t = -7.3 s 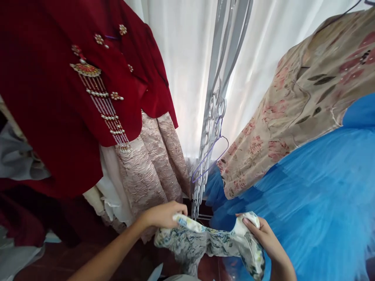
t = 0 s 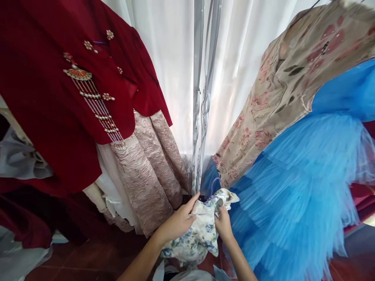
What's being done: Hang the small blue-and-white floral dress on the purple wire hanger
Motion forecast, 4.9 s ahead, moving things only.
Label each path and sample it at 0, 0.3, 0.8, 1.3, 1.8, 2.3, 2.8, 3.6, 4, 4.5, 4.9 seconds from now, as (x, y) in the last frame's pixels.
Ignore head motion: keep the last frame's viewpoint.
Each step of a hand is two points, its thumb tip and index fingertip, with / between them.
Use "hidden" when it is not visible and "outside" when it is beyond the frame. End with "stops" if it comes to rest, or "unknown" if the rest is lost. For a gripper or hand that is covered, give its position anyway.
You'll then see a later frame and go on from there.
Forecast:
blue-and-white floral dress: (198, 230) (195, 184) (202, 165) (194, 166) (198, 171) (199, 166) (199, 169) (198, 170) (202, 172) (196, 171) (194, 169)
purple wire hanger: (214, 186) (186, 156) (200, 137) (198, 135) stops
left hand: (197, 216)/(199, 192) (169, 164)/(172, 157) (187, 136)/(190, 130) unknown
right hand: (212, 209)/(212, 209) (211, 173)/(209, 168) (218, 168)/(214, 162) (204, 188)/(204, 188) (203, 199)/(202, 199) (203, 203)/(202, 204) (191, 209)/(192, 217) (201, 213)/(198, 217) (198, 202)/(197, 206) (199, 171)/(199, 174) (200, 141)/(201, 146)

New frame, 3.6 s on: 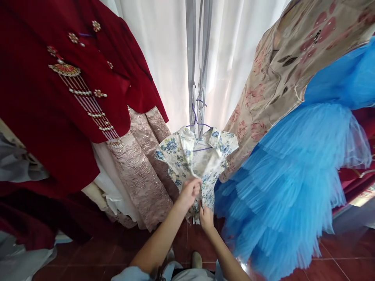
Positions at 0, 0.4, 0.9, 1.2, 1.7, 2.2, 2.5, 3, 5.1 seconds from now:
blue-and-white floral dress: (196, 164) (200, 166) (194, 164) (192, 163) (192, 157) (186, 168) (200, 176) (211, 213) (190, 165)
left hand: (203, 178)/(199, 183) (201, 127)/(199, 133) (192, 131)/(199, 128) (195, 133)/(201, 134) (197, 121)/(198, 123) (147, 124)/(149, 129) (186, 163)/(185, 164) (198, 204)/(194, 205) (147, 135)/(164, 139)
right hand: (201, 205)/(198, 208) (198, 195)/(197, 199) (197, 165)/(197, 168) (197, 135)/(198, 140) (197, 164)/(199, 169) (195, 181)/(194, 182) (180, 194)/(179, 186) (234, 200)/(228, 197) (235, 140)/(225, 139)

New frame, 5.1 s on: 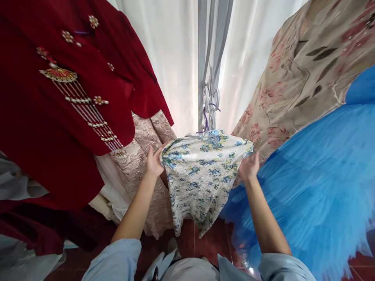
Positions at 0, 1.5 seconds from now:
blue-and-white floral dress: (202, 176) (206, 167)
left hand: (154, 143)/(171, 146) (174, 163)/(174, 165)
right hand: (252, 147)/(239, 145) (189, 164)/(187, 178)

